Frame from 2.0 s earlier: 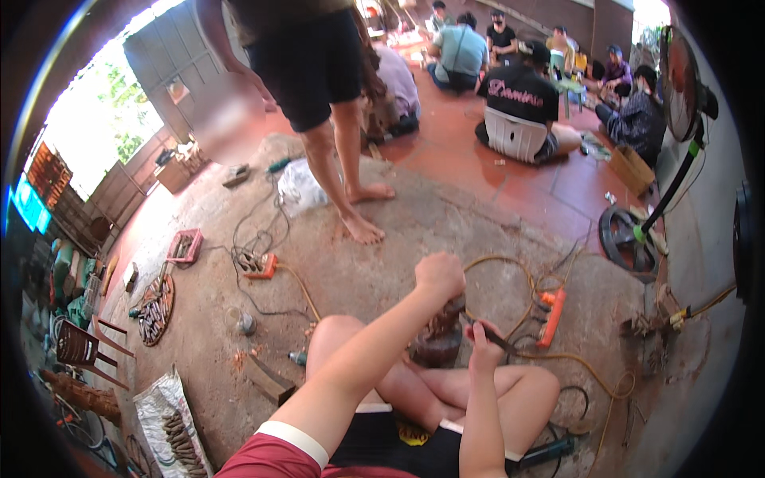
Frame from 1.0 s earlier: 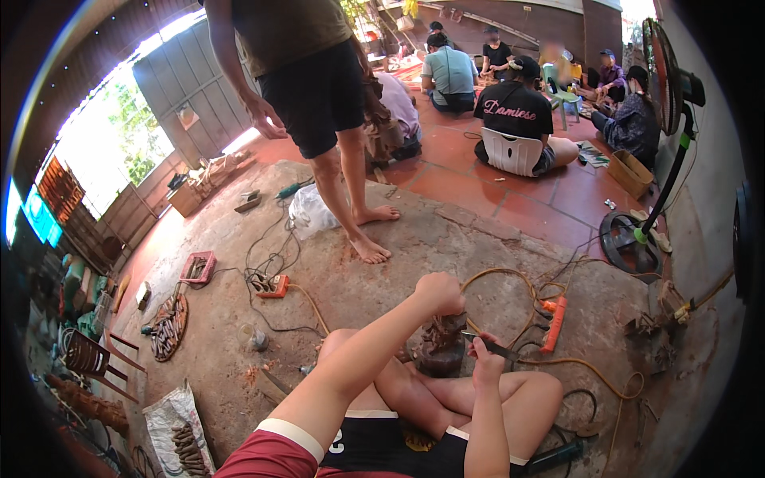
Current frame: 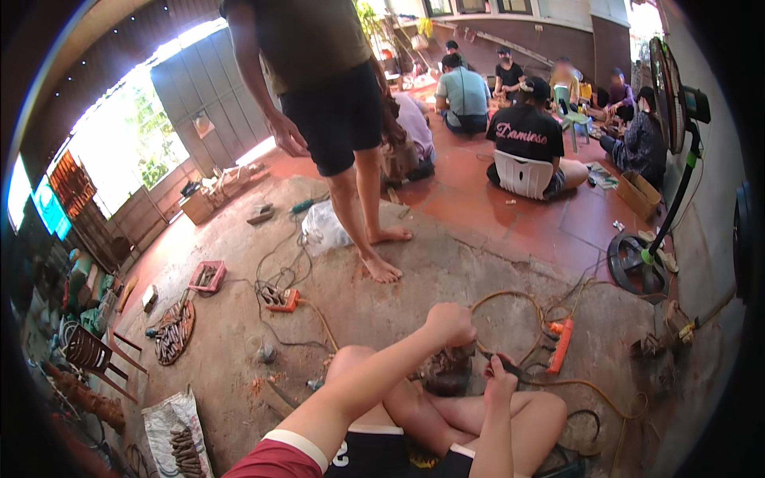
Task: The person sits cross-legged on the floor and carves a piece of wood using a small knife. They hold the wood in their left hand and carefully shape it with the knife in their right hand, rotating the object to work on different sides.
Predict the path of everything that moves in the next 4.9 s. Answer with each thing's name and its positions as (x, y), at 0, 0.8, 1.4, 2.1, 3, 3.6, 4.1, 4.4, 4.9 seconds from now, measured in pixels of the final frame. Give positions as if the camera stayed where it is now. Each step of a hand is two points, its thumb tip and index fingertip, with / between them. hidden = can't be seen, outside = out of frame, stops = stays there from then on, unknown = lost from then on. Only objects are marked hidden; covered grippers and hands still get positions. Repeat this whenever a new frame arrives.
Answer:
dark wooden statue: (447, 369) (449, 382) (450, 365) (454, 357) (447, 357) (450, 353) (448, 350) (458, 356) (463, 359)
flat steel carving knife: (506, 364) (516, 370) (519, 372) (516, 370) (509, 371) (507, 369) (493, 365) (499, 363) (500, 361)
left hand: (470, 329)/(458, 327) (473, 350)/(460, 346) (473, 320)/(462, 316) (468, 301)/(459, 299) (441, 302)/(428, 304) (457, 298)/(446, 296) (453, 300)/(444, 303) (463, 312)/(452, 315) (464, 321)/(453, 323)
right hand: (494, 358)/(499, 353) (504, 361)/(508, 358) (505, 363)/(511, 360) (505, 360)/(511, 358) (496, 363)/(501, 359) (494, 361)/(496, 357) (477, 356)/(480, 352) stops

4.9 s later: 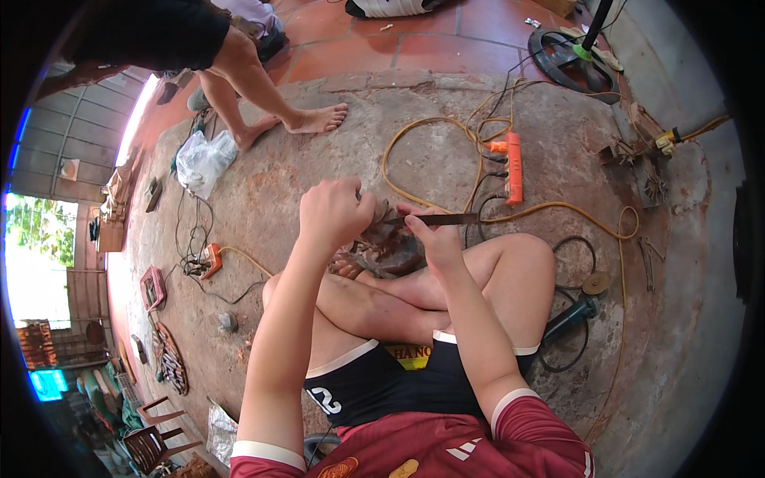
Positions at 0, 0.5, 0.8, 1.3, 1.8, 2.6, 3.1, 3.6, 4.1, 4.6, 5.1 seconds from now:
dark wooden statue: (387, 241) (392, 246) (395, 248) (403, 255) (405, 258) (407, 260) stops
flat steel carving knife: (440, 220) (445, 217) (447, 222) (443, 232) (439, 230) (444, 236) (451, 231) (453, 226) (449, 229) (437, 232) (446, 229)
left hand: (364, 195)/(353, 202) (372, 208)/(357, 216) (373, 219)/(360, 226) (384, 236)/(371, 244) (386, 236)/(372, 244) (394, 239)/(378, 245) stops
right hand: (408, 219)/(411, 218) (415, 218)/(417, 218) (415, 224)/(419, 226) (411, 229)/(415, 230) (412, 226)/(415, 230) (415, 230)/(420, 235) (420, 224)/(420, 221) (424, 219)/(422, 217) (426, 221)/(423, 217) (415, 229)/(412, 223) (417, 224)/(413, 221)

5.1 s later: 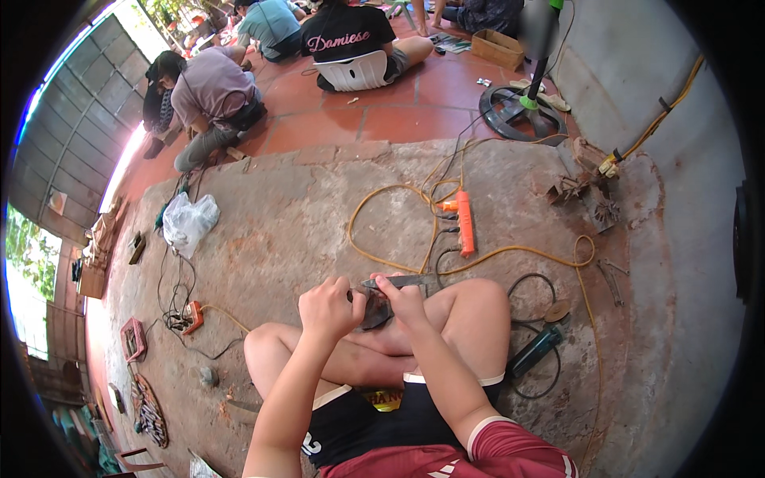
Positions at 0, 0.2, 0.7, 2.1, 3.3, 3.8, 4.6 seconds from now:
dark wooden statue: (373, 310) (372, 309) (373, 309) (371, 307) (366, 309) (341, 306) (313, 310)
flat steel carving knife: (404, 281) (402, 281) (406, 279) (404, 279) (416, 273) (413, 274) (366, 300)
left hand: (355, 292)/(343, 298) (354, 292)/(341, 299) (354, 292)/(342, 298) (356, 290)/(344, 298) (356, 288)/(343, 295) (297, 292)/(289, 297) (284, 300)/(279, 303)
right hand: (378, 279)/(375, 277) (378, 277)/(376, 276) (382, 274)/(379, 275) (383, 275)/(378, 274) (396, 268)/(393, 267) (394, 271)/(395, 276) (339, 303)/(343, 302)

